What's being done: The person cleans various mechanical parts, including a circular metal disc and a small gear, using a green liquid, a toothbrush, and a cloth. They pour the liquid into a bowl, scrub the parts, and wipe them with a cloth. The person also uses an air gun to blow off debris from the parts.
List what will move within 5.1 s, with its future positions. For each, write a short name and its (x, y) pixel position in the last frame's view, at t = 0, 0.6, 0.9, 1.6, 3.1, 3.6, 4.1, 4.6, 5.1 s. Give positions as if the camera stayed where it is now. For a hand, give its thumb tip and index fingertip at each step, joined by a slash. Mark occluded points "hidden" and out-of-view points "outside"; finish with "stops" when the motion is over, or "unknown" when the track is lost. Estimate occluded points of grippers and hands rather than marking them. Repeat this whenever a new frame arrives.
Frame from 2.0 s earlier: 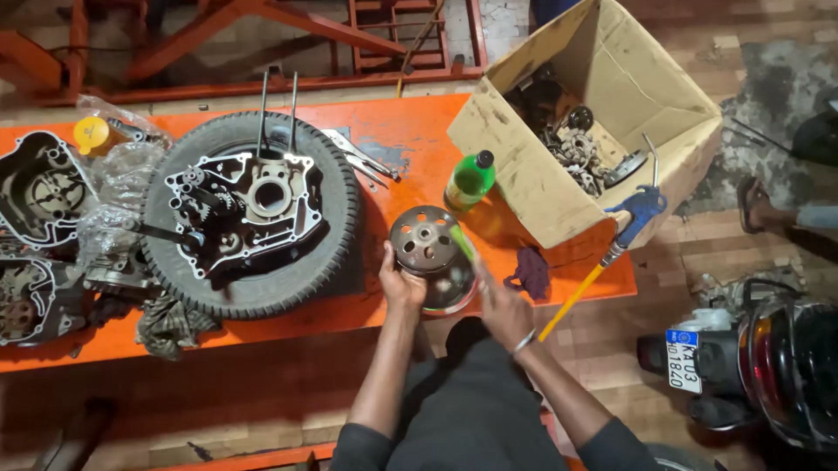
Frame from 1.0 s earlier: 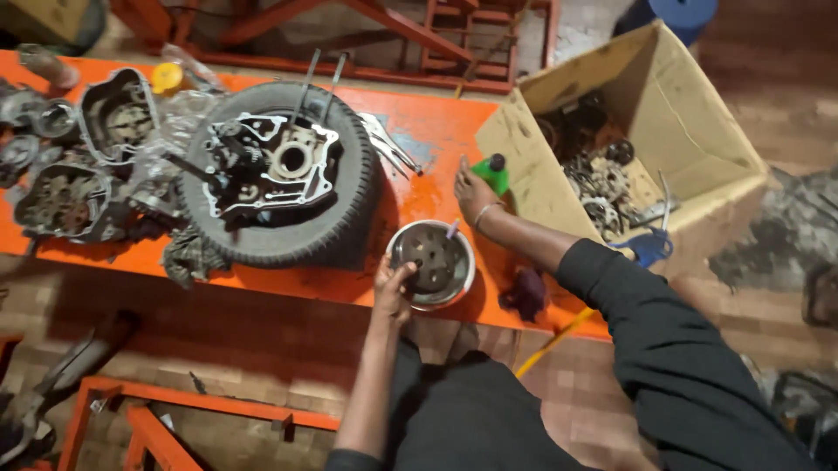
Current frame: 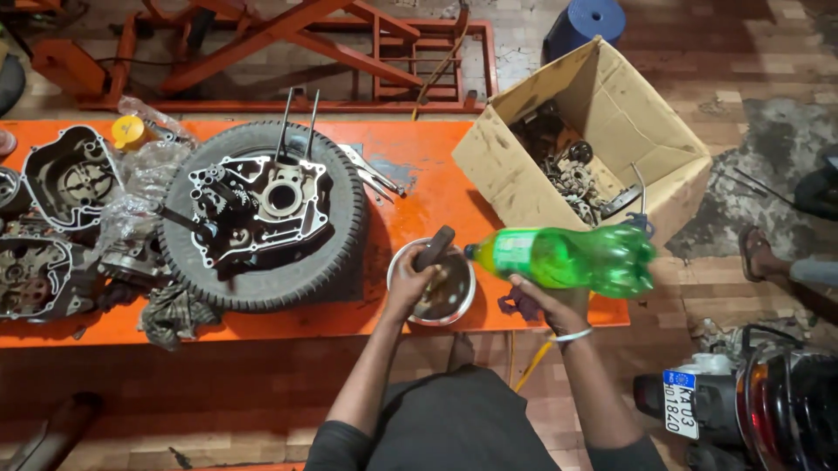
round metal clutch drum with holes: (433, 249) (434, 258) (443, 250) (439, 262) (446, 256) (449, 246) (415, 275) (432, 279) (444, 269)
green plastic bottle: (563, 258) (598, 286) (570, 296) (581, 328) (586, 269) (545, 236) (492, 234) (497, 224) (497, 224)
left hand: (438, 268)/(433, 253) (397, 257)/(408, 250) (407, 251)/(416, 243) (414, 247)/(438, 244) (411, 233)/(441, 230) (463, 276)/(443, 217) (427, 272)/(399, 236) (422, 269)/(422, 253) (444, 262)/(431, 245)
right hand: (515, 282)/(537, 248) (549, 310)/(561, 279) (512, 309)/(535, 266) (524, 348)/(553, 291) (537, 300)/(554, 262) (540, 250)/(530, 235) (515, 230)/(472, 232) (599, 285)/(591, 277) (613, 247)/(622, 240)

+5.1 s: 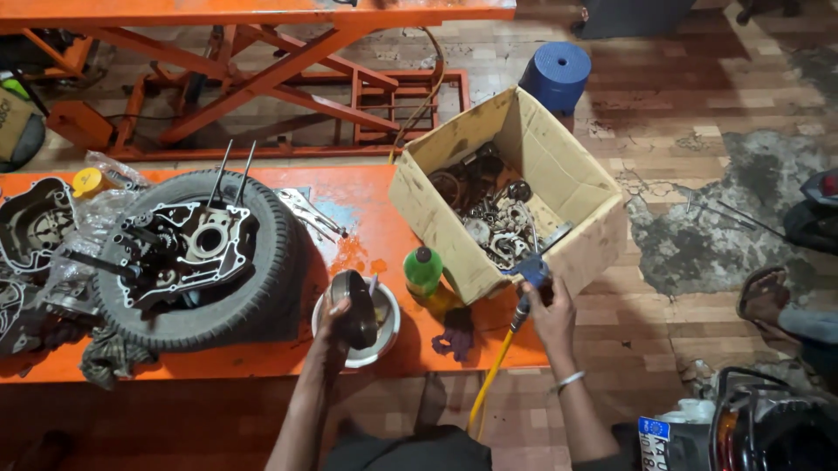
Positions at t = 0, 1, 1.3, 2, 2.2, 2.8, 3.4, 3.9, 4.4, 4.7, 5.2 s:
round metal clutch drum with holes: (352, 309) (171, 442) (147, 448) (184, 423) (160, 431) (164, 420) (167, 417) (160, 423) (170, 421) (182, 420) (177, 409)
blue air gun with yellow hose: (532, 276) (201, 441) outside (164, 461) (149, 459) (207, 415) (192, 417) (213, 406) (217, 420) (187, 458) (210, 403)
left hand: (345, 302)/(345, 284) (208, 444)/(136, 425) (190, 437)/(107, 437) (137, 432)/(176, 396) (104, 452)/(151, 406) (139, 430)/(147, 382) (103, 434)/(160, 383) (87, 443)/(160, 389) (101, 438)/(169, 391) (113, 432)/(175, 387) (131, 431)/(166, 379)
right hand: (526, 285)/(537, 278) (239, 437)/(223, 408) (256, 465)/(235, 438) (205, 457)/(186, 428) (188, 458)/(171, 430) (238, 410)/(235, 384) (228, 420)/(223, 393) (247, 411)/(246, 383) (253, 422)/(252, 397) (227, 456)/(214, 426) (249, 410)/(251, 382)

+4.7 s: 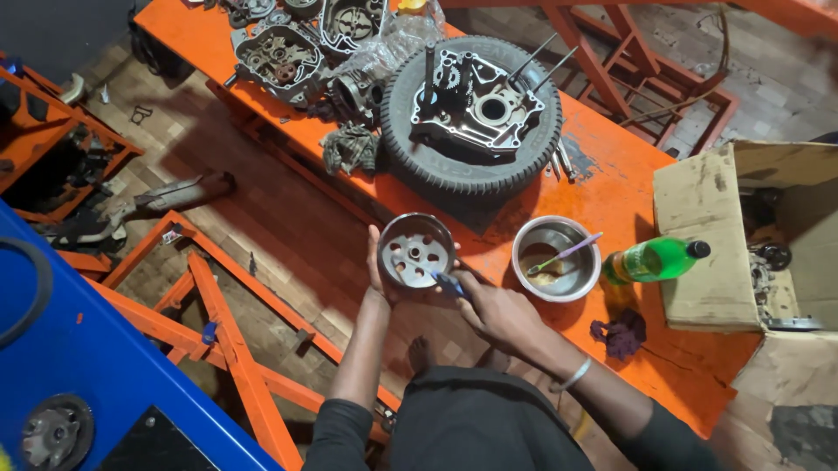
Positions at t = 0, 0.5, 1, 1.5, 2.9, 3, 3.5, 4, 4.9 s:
round metal clutch drum with holes: (416, 251) (415, 240) (418, 237) (420, 245) (420, 237) (419, 238) (415, 224) (421, 220) (414, 222)
blue air gun with yellow hose: (450, 285) (499, 257) (499, 254) (517, 252) (469, 285) (476, 270) (499, 283) (491, 281) (484, 288)
left hand: (369, 224)/(426, 222) (392, 233)/(408, 211) (436, 269)/(407, 200) (381, 238)/(431, 204) (380, 227)/(418, 215) (385, 226)/(410, 211) (366, 222)/(407, 206) (372, 221)/(406, 209) (360, 229)/(423, 204)
right hand: (461, 305)/(457, 275) (507, 283)/(511, 262) (510, 272)/(509, 249) (525, 265)/(526, 254) (477, 305)/(475, 279) (481, 292)/(485, 272) (503, 308)/(503, 275) (497, 301)/(501, 267) (492, 303)/(493, 269)

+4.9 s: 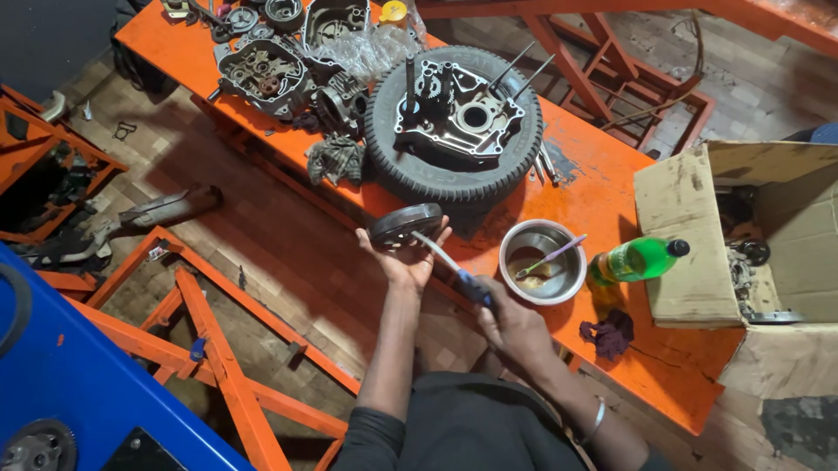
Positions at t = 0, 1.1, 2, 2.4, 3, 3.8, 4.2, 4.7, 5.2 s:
round metal clutch drum with holes: (406, 228) (394, 257) (404, 254) (441, 286) (524, 298) (557, 280) (534, 257) stops
blue air gun with yellow hose: (477, 292) (483, 299) (488, 306) (774, 369) (791, 350) stops
purple cloth: (609, 335) (609, 335) (609, 335) (609, 335) (623, 342) (554, 319) (510, 288) (537, 273) (589, 304)
left hand: (352, 236)/(414, 210) (357, 249)/(393, 237) (371, 240)/(401, 230) (410, 260)/(448, 260) (487, 268)/(523, 268) (563, 286)/(558, 236) (505, 251)/(532, 220) (502, 222)/(557, 244) (509, 238)/(534, 220)
right hand: (484, 307)/(485, 273) (494, 319)/(488, 290) (493, 323)/(490, 295) (781, 365)/(768, 377) (615, 340)/(621, 336) (562, 316)/(546, 297) (519, 302)/(518, 262) (546, 293)/(520, 279) (573, 313)/(568, 284)

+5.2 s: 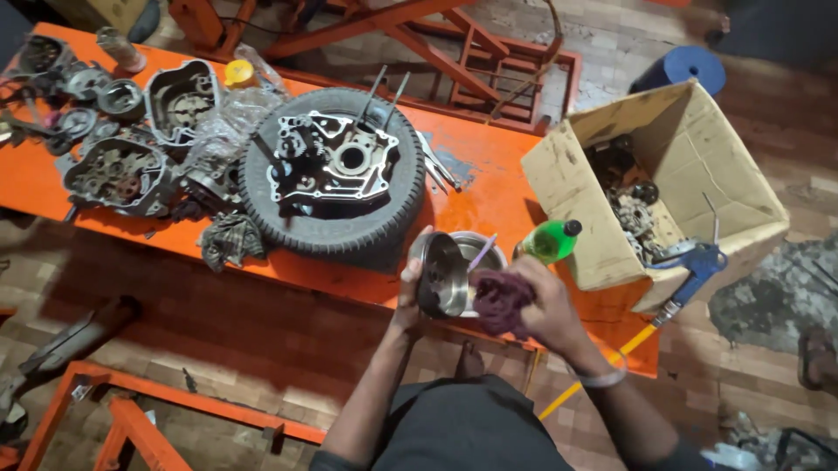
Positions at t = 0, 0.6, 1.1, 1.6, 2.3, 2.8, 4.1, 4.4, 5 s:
round metal clutch drum with holes: (443, 276) (464, 285) (487, 284) (463, 279) (424, 256) (444, 253) (467, 290) (459, 266) (331, 294)
purple cloth: (501, 302) (498, 256) (511, 240) (500, 249) (439, 225) (497, 256) (486, 267) (460, 336) (377, 331)
left hand: (414, 264)/(437, 234) (480, 317)/(460, 281) (490, 318)/(469, 297) (477, 306)/(457, 291) (390, 247)/(407, 241) (389, 243)/(417, 224) (468, 287)/(471, 229) (477, 297)/(446, 217) (280, 302)/(313, 277)
right hand: (492, 313)/(482, 287) (491, 242)/(480, 249) (515, 236)/(487, 247) (472, 249)/(471, 239) (441, 234)/(428, 211) (503, 231)/(477, 229) (486, 258)/(473, 239) (449, 312)/(437, 319) (386, 328)/(346, 327)

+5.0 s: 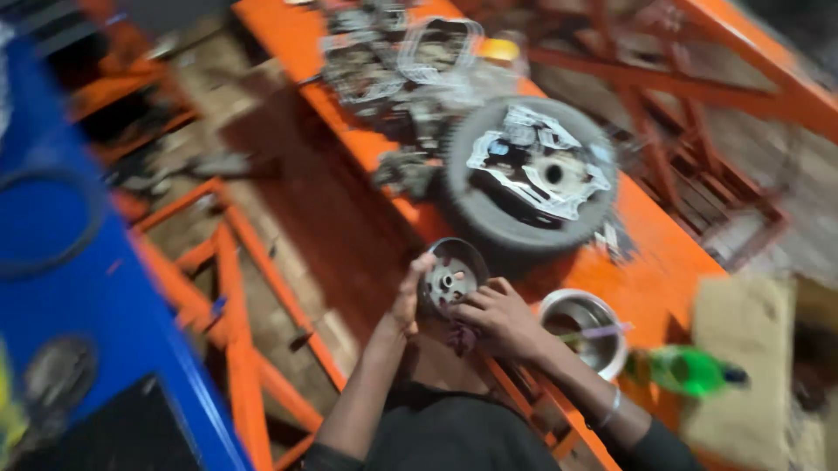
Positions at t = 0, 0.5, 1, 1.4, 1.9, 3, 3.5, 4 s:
round metal clutch drum with holes: (453, 277) (181, 254) outside outside hidden hidden hidden hidden
purple cloth: (462, 335) (381, 269) (422, 311) (428, 316) (441, 343) (617, 444) stops
left hand: (415, 252)/(449, 254) (152, 281)/(162, 272) outside outside (373, 280)/(399, 258) (482, 380)/(483, 370) unknown
right hand: (473, 339)/(448, 311) (383, 285)/(364, 251) (427, 323)/(411, 298) (429, 327)/(429, 294) (444, 342)/(438, 314) outside/(791, 463) (750, 419)/(779, 408) (767, 421)/(779, 423)

